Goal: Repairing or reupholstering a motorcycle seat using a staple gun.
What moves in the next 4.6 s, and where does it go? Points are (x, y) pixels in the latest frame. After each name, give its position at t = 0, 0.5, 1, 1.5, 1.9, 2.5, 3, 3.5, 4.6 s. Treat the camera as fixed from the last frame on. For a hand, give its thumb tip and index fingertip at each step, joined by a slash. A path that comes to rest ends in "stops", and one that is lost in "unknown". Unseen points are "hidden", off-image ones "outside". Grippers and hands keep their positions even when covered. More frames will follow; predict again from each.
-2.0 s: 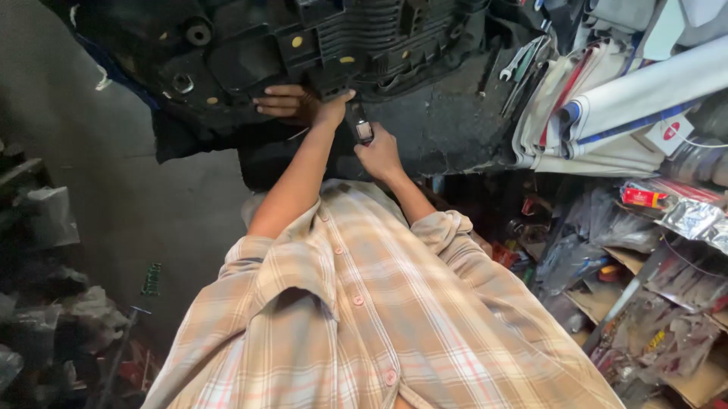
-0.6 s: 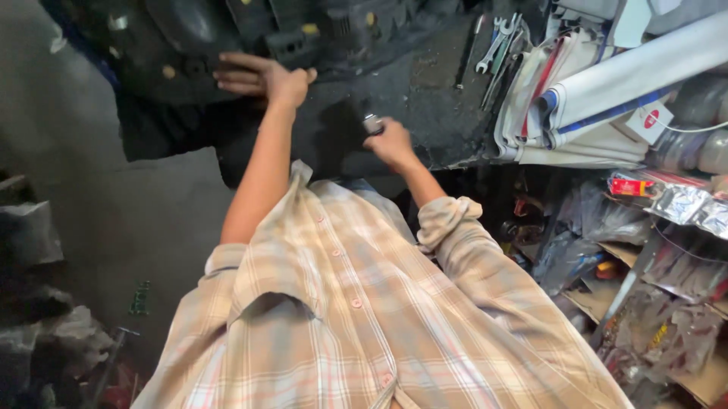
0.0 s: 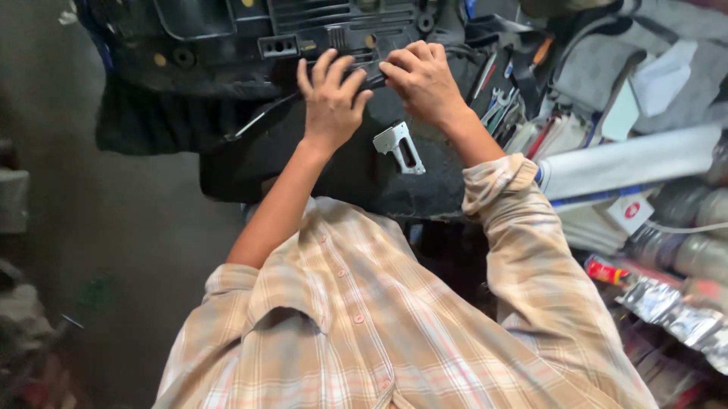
black and blue motorcycle seat: (279, 34) (275, 28) outside outside outside outside outside (270, 14) (235, 39)
silver staple gun: (399, 147) (399, 147) (399, 147) (399, 147) (399, 147) (399, 147) (399, 147) (403, 102) (337, 107)
left hand: (368, 95)/(363, 75) (373, 86)/(371, 81) outside outside outside (346, 19)/(338, 25) (361, 42)/outside (354, 66)/outside (321, 82)/(348, 10)
right hand: (391, 83)/(384, 68) (387, 88)/(381, 66) outside outside outside (349, 20)/(351, 13) (364, 44)/(364, 41) (370, 120)/(413, 103) (344, 132)/(351, 133)

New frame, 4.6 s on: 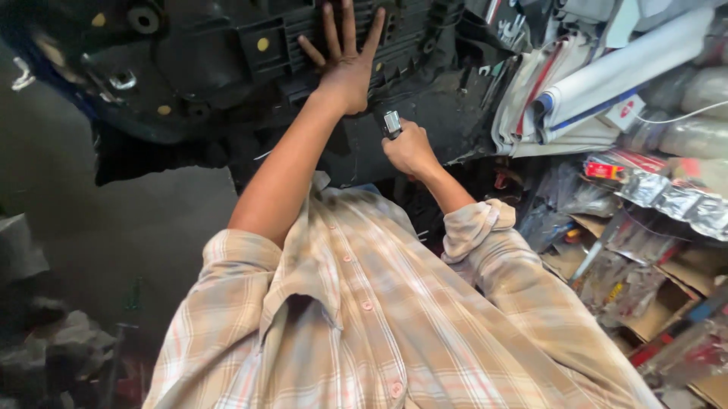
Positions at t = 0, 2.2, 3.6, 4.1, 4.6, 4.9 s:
black and blue motorcycle seat: (262, 62) hidden (290, 53) (301, 49) (317, 31) (314, 12)
silver staple gun: (390, 123) (418, 101) stops
right hand: (388, 139)/(392, 136) (400, 82)/(399, 69) (433, 39)/(441, 32) (410, 82)/(407, 71) (412, 60)/(417, 51) (412, 41)/(410, 31)

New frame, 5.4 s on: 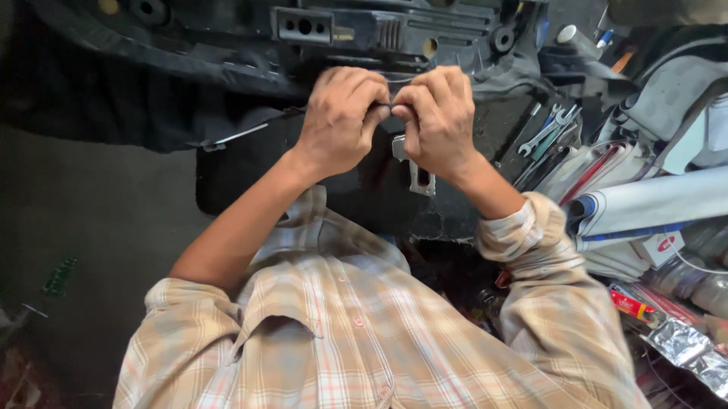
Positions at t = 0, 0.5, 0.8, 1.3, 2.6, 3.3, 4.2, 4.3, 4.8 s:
black and blue motorcycle seat: (290, 40) (295, 31) (259, 47) (295, 38) (314, 113) (307, 164) (298, 162) (297, 159) (300, 155)
silver staple gun: (416, 168) (416, 168) (416, 168) (416, 168) (416, 168) (412, 218) (362, 259) (367, 253) (363, 250)
left hand: (385, 110)/(381, 100) (386, 105)/(378, 100) (406, 108)/(397, 96) (417, 96)/(452, 51) (405, 174)/(429, 151) (340, 218)/(342, 221) (345, 233)/(348, 234) (347, 227)/(350, 229) (346, 217)/(361, 208)
right hand: (396, 103)/(402, 98) (400, 104)/(404, 102) (413, 97)/(415, 106) (461, 26)/(457, 33) (391, 168)/(440, 139) (375, 206)/(399, 194) (347, 276)/(350, 276) (348, 268)/(349, 269) (347, 282)/(363, 260)

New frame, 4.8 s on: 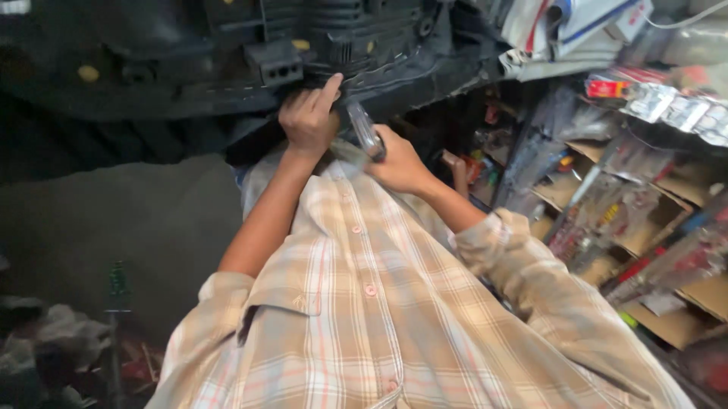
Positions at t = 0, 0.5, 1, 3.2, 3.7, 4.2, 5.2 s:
black and blue motorcycle seat: (245, 51) (247, 43) (242, 26) hidden outside outside (235, 107)
silver staple gun: (365, 128) (436, 91) hidden (440, 116) (440, 116) (440, 116) (418, 124)
left hand: (330, 100)/(337, 78) (325, 108)/(328, 91) (381, 82)/(376, 69) unknown
right hand: (365, 165)/(370, 138) (435, 98)/(454, 77) (399, 81)/(402, 54) unknown

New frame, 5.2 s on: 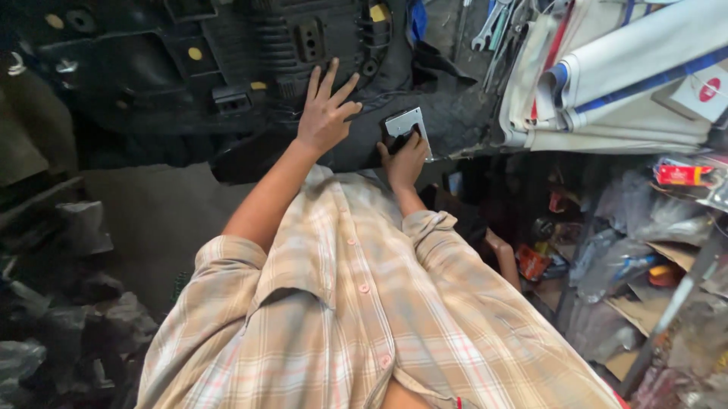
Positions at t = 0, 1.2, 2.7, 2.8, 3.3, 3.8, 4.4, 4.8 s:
black and blue motorcycle seat: (216, 62) (203, 84) (204, 43) (200, 42) (213, 32) (274, 39) (292, 72) (296, 55)
silver staple gun: (407, 131) (362, 139) (398, 145) (412, 120) (425, 105) (441, 87) stops
left hand: (351, 117)/(355, 110) (329, 113)/(341, 107) (337, 109)/(341, 98) (336, 107)/(340, 96) (264, 127)/(235, 73) (255, 65)/outside (197, 7)/(227, 6) (259, 40)/outside
right hand: (380, 142)/(417, 128) (360, 164)/(366, 150) (387, 161)/(396, 154) (400, 136)/(420, 123) (386, 94)/(388, 82) (351, 138)/(347, 131) (391, 38)/(363, 35) (349, 44)/(391, 34)

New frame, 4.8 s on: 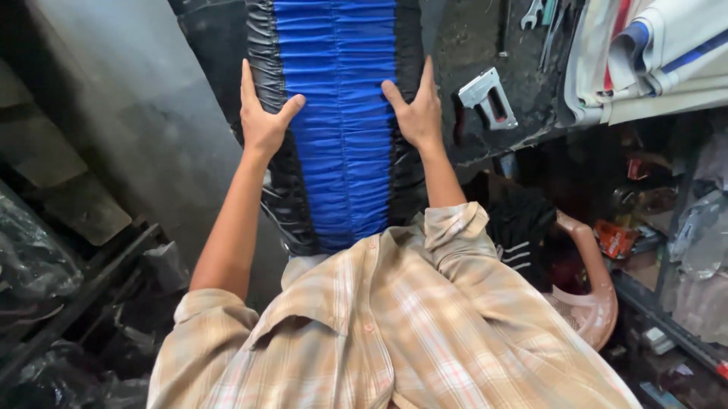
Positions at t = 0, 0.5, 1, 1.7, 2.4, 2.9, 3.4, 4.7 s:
black and blue motorcycle seat: (338, 102) (337, 104) (276, 94) (299, 142) (312, 166) (324, 131) (307, 111) (278, 102)
left hand: (302, 98)/(244, 60) (280, 81)/(245, 55) (308, 173)/(292, 166) (345, 152)/(322, 72) (349, 176)/(319, 92) (337, 144)/(333, 120) (332, 128)/(327, 114) (317, 87)/(313, 82)
right hand: (389, 80)/(430, 54) (420, 60)/(420, 48) unknown

